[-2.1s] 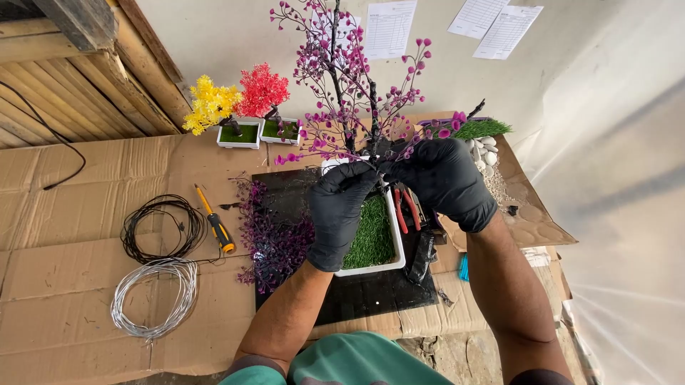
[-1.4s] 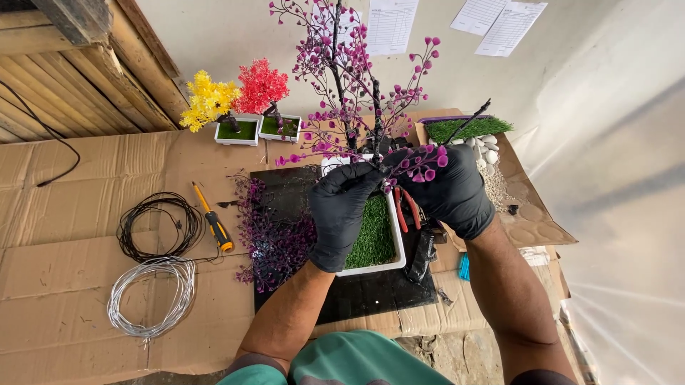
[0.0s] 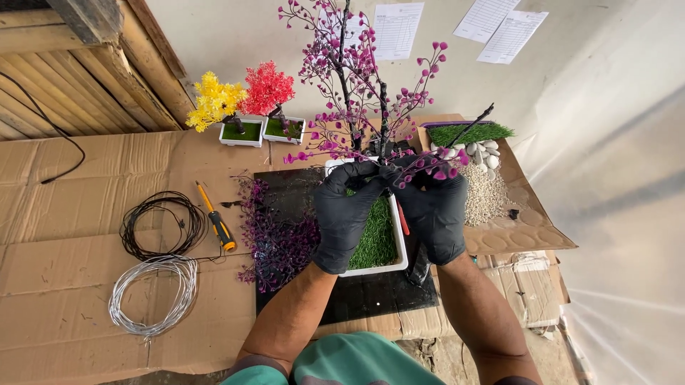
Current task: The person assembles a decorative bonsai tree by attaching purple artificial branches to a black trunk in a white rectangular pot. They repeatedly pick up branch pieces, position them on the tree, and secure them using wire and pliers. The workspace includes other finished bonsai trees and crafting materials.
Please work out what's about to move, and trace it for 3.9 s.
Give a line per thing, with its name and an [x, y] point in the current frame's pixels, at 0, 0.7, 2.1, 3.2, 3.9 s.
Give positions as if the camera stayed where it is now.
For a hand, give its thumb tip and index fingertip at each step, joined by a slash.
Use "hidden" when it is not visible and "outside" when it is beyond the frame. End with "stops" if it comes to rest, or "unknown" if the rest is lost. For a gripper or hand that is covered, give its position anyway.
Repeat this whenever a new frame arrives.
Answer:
purple artificial sprig: [433, 164] [433, 174] [434, 158] [422, 160] [419, 155]
left hand: [391, 178]/[374, 166] [392, 176]/[376, 170] [392, 176]/[379, 171] [373, 176]/[367, 162] [374, 180]/[372, 168]
right hand: [381, 164]/[386, 156] [384, 173]/[389, 163] [389, 170]/[399, 166] [394, 180]/[423, 159] [399, 181]/[420, 162]

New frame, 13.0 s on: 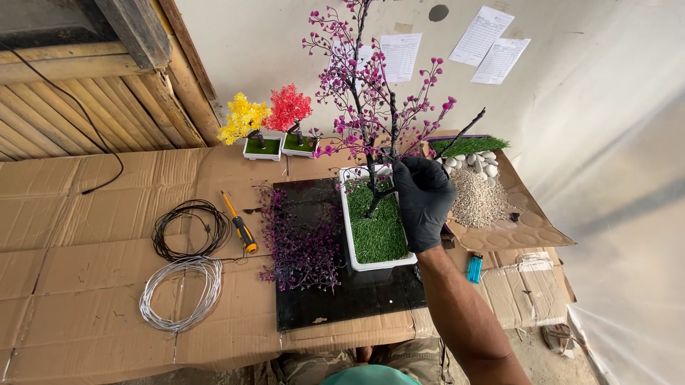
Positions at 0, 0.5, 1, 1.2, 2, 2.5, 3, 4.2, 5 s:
right hand: [391, 161]/[399, 164] [396, 291]/[400, 293] [416, 314]/[417, 318] [410, 312]/[408, 312] [401, 318]/[399, 314] [397, 321]/[395, 319] [414, 320]/[412, 316] stops

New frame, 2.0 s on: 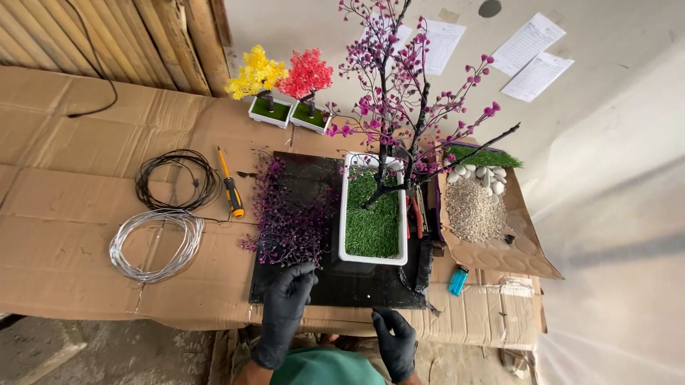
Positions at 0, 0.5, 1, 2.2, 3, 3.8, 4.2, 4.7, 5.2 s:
left hand: [310, 279]/[312, 265] [399, 182]/[398, 164] [407, 164]/[401, 153] [408, 163]/[403, 157] [413, 160]/[406, 154] [386, 184]/[380, 174] [380, 142]/[361, 121] [394, 115]/[360, 90] [374, 112]/[347, 93]

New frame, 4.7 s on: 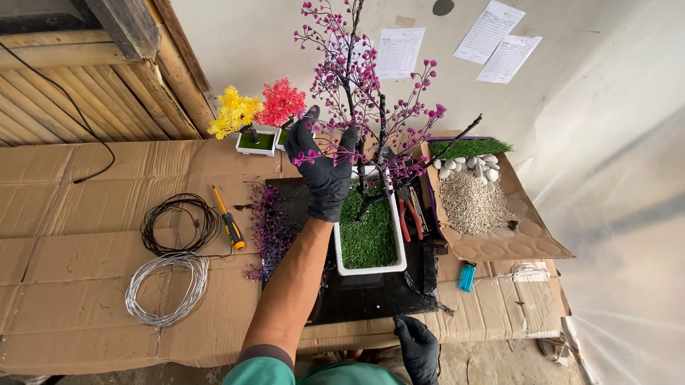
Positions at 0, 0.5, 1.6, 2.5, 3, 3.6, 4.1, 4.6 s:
purple artificial sprig: hidden hidden hidden hidden [310, 272] [304, 277] [317, 267] [337, 280]
left hand: [353, 129]/[315, 113] [334, 130]/[305, 117] [264, 299]/[253, 287] [297, 314]/[290, 297] [298, 288]/[294, 274] [315, 289]/[308, 277] [355, 285]/[348, 274] [372, 292]/[371, 283]
right hand: [397, 323]/[396, 319] [398, 323]/[395, 319] [374, 325]/[372, 318] [318, 284]/[326, 292] [327, 287]/[328, 286] [330, 286]/[326, 294] [349, 291]/[350, 292] [381, 289]/[380, 294]

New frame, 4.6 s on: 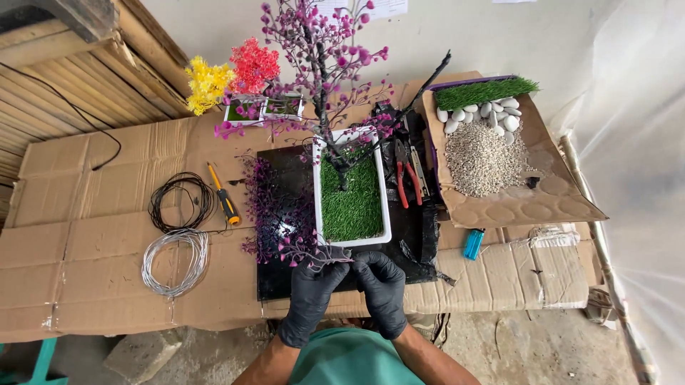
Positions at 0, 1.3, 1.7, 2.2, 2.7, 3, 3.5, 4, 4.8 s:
purple artificial sprig: [309, 253] [308, 230] [289, 239] [290, 238] [294, 225] [293, 237] [292, 220] [278, 196] [277, 168]
left hand: [348, 265]/[347, 255] [342, 255]/[337, 245] [333, 268]/[325, 255] [332, 259]/[327, 253] [340, 247]/[332, 246] [345, 249]/[336, 244] [346, 230]/[328, 219] [322, 194]/[320, 189] [340, 173]/[323, 158]
right hand: [356, 262]/[356, 266] [339, 263]/[342, 260] [334, 261]/[336, 263] [330, 259]/[332, 266] [336, 259]/[349, 257] [339, 248]/[342, 252] [331, 232]/[338, 233] [340, 191]/[346, 186] [346, 165]/[349, 161]

